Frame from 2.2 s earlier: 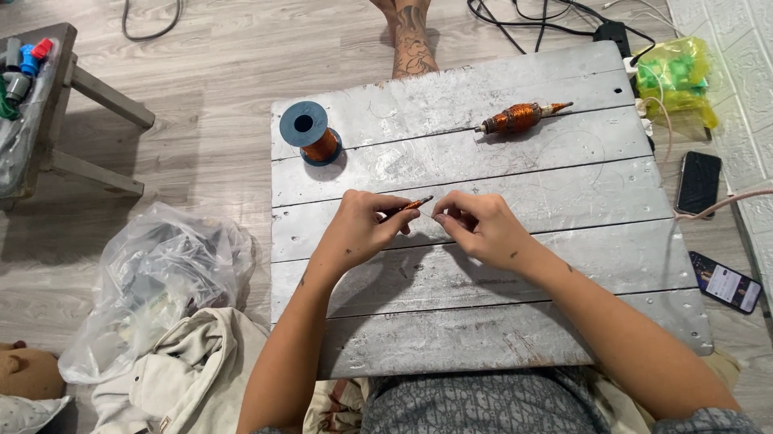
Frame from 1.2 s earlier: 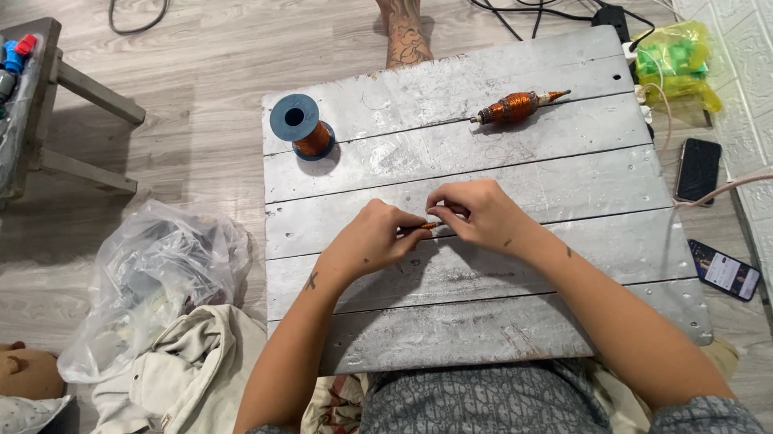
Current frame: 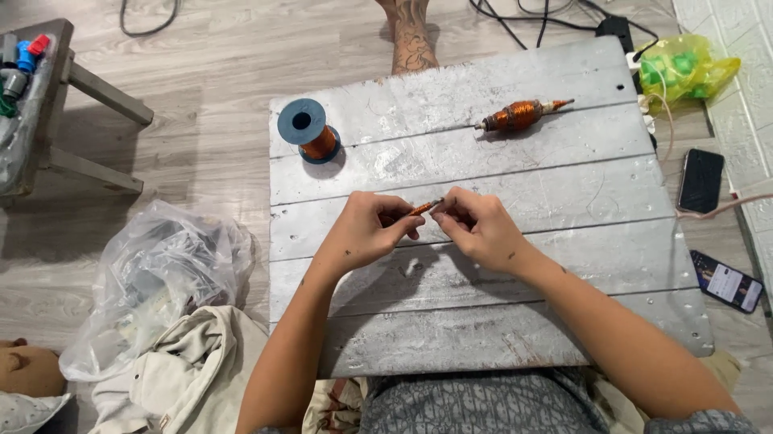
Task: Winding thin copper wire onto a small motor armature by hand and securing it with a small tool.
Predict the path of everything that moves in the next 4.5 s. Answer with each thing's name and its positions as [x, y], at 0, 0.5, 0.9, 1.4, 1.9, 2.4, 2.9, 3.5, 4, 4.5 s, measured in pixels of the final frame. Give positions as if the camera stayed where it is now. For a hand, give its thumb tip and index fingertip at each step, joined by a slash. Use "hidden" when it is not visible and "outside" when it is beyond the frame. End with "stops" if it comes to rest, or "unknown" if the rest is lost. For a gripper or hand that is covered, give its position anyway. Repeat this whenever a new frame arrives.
thin metal rod wound with copper wire: [418, 210] [426, 225] [412, 201] [432, 238] [415, 203] [428, 221] [425, 209] [419, 202] [434, 234] [425, 214]
left hand: [414, 222]/[418, 223] [417, 228]/[420, 230] [413, 204]/[416, 210] [428, 243]/[426, 242] [412, 210]/[412, 213] [425, 225]/[426, 224] [422, 214]/[428, 212] [415, 206]/[420, 209] [428, 236]/[428, 242] [418, 221]/[418, 224]

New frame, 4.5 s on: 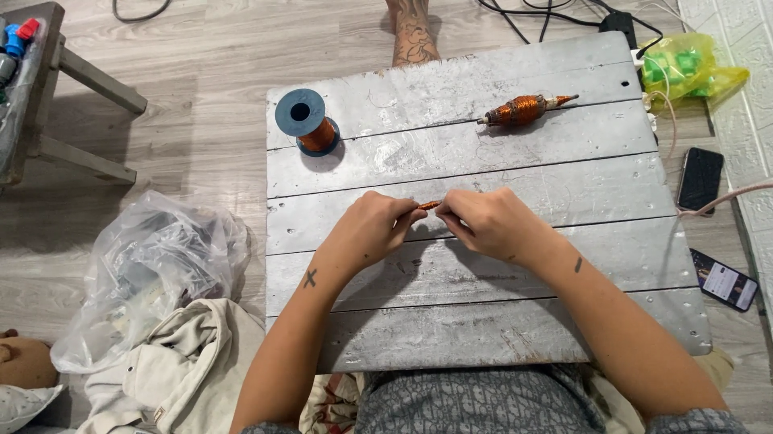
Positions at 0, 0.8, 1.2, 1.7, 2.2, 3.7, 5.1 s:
thin metal rod wound with copper wire: [424, 206] [425, 192] [438, 234] [429, 216] [416, 191] [420, 198] [333, 172]
left hand: [418, 213]/[417, 216] [421, 194]/[430, 204] [432, 235]/[439, 240] [426, 218]/[430, 219] [415, 198]/[423, 199] [427, 198]/[435, 196] [329, 139]/[350, 148]
right hand: [446, 213]/[450, 214] [446, 205]/[445, 203] [449, 206]/[451, 208] [442, 215]/[448, 219] [437, 215]/[436, 217] [443, 205]/[445, 211] [465, 174]/[455, 168]

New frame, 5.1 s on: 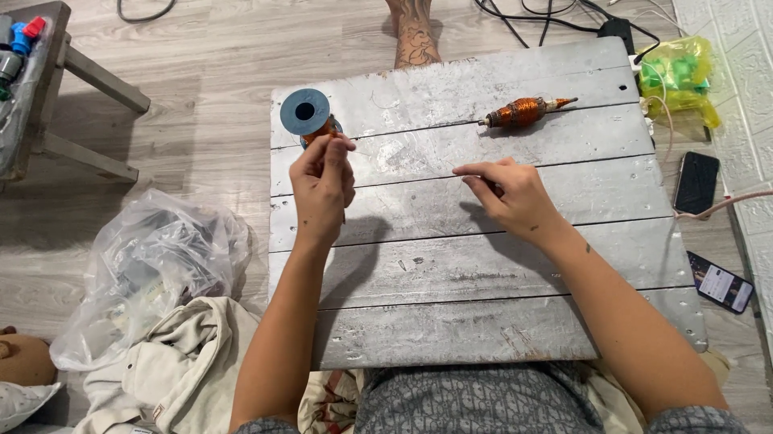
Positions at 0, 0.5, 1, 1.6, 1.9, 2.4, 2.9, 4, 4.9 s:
thin metal rod wound with copper wire: [337, 171] [282, 154] [239, 154] [237, 157] [236, 154] [393, 172] [395, 173] [360, 156] [441, 224]
left hand: [334, 138]/[354, 147] [264, 122]/[287, 129] [210, 118]/[234, 125] [209, 119]/[231, 133] [217, 117]/[242, 134] [407, 167]/[403, 175] [407, 169]/[403, 198] [370, 149]/[374, 177] [433, 228]/[430, 220]
right hand: [467, 175]/[457, 169] [487, 159]/[483, 160] [497, 161]/[504, 173] [517, 146]/[558, 186] [515, 147]/[546, 172] [442, 207]/[432, 166] [452, 195]/[456, 206] [480, 171]/[498, 113] [463, 190]/[459, 191]

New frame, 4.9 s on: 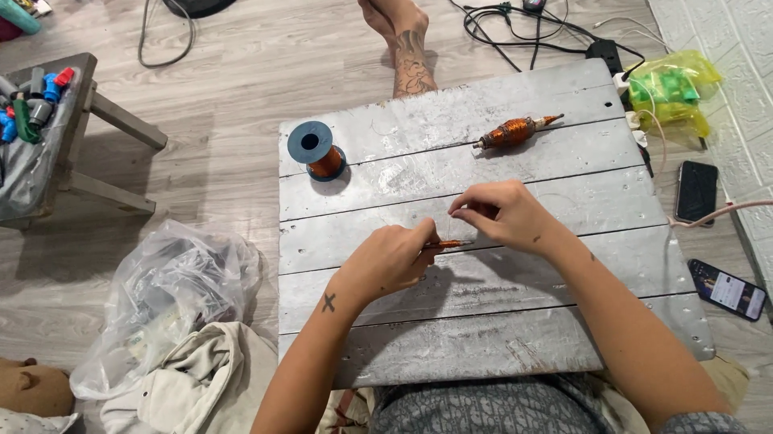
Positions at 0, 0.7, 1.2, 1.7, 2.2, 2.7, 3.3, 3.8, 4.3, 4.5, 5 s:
thin metal rod wound with copper wire: [437, 245] [422, 209] [429, 238] [438, 265] [419, 218] [414, 202] [425, 238] [430, 243] [417, 212] [423, 214] [427, 229]
left hand: [430, 249]/[427, 241] [420, 214]/[419, 212] [422, 241]/[423, 242] [426, 261]/[429, 273] [414, 227]/[418, 241] [409, 208]/[411, 222] [420, 239]/[418, 254] [421, 251]/[423, 264] [408, 220]/[411, 226] [413, 221]/[415, 229] [416, 231]/[420, 237]
right hand: [456, 212]/[452, 213] [443, 228]/[445, 228] [442, 231]/[443, 231] [436, 233]/[441, 237] [435, 236]/[436, 239] [436, 219]/[437, 223] [441, 239]/[444, 240] [443, 228]/[443, 227] [437, 240]/[434, 238] [439, 231]/[433, 231] [441, 227]/[439, 224]

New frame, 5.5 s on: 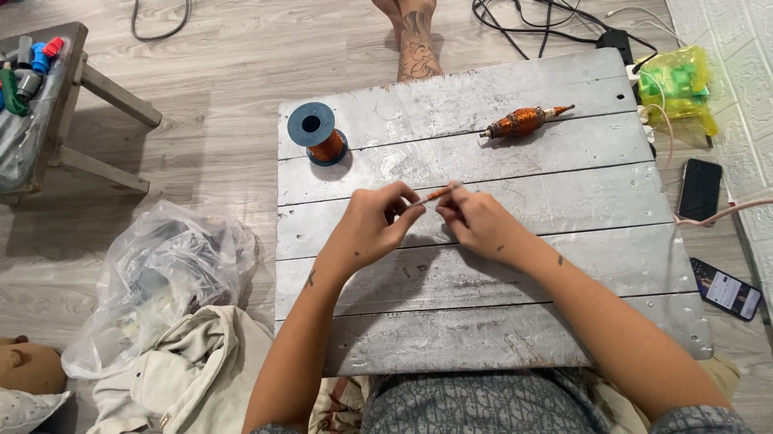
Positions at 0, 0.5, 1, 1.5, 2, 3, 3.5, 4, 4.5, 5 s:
thin metal rod wound with copper wire: [423, 200] [433, 230] [424, 199] [443, 214] [444, 243] [437, 217] [429, 208] [433, 203] [438, 219] [428, 198]
left hand: [419, 209]/[418, 207] [425, 232]/[424, 235] [416, 202]/[419, 204] [433, 218]/[437, 216] [433, 243]/[436, 246] [427, 220]/[430, 229] [421, 214]/[421, 219] [426, 208]/[430, 212] [430, 221]/[431, 225] [421, 203]/[426, 209]
right hand: [442, 218]/[444, 211] [451, 203]/[451, 199] [442, 226]/[445, 220] [449, 216]/[447, 212] [455, 207]/[449, 208] [447, 214]/[444, 212] [446, 224]/[446, 221] stops

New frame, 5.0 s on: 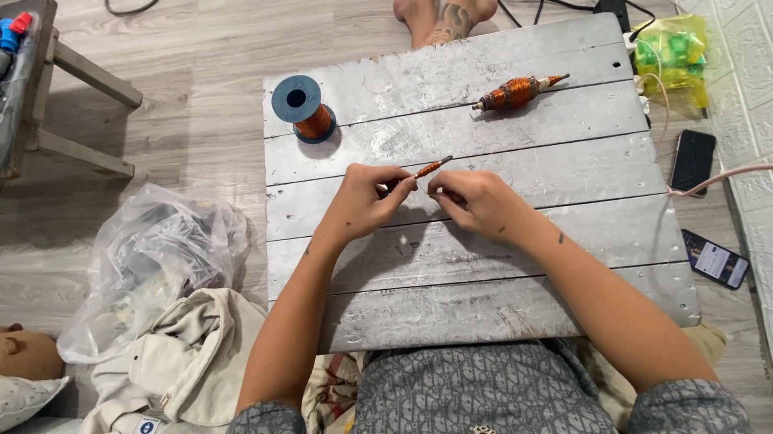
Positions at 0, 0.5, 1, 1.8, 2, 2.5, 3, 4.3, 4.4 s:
thin metal rod wound with copper wire: [418, 175] [431, 205] [432, 202] [434, 220] [430, 194] [446, 239] [423, 178] [421, 184] [432, 223]
left hand: [411, 180]/[417, 186] [421, 209]/[425, 215] [423, 203]/[425, 217] [430, 219]/[428, 232] [424, 198]/[418, 209] [439, 233]/[436, 243] [420, 185]/[421, 201] [417, 188]/[414, 211] [426, 218]/[420, 239]
right hand: [436, 199]/[431, 192] [443, 192]/[439, 192] [439, 192]/[439, 193] [439, 191]/[435, 189] [443, 203]/[442, 198] [447, 197]/[449, 197] [440, 200]/[439, 197] [438, 203]/[438, 205] [438, 204]/[439, 205]

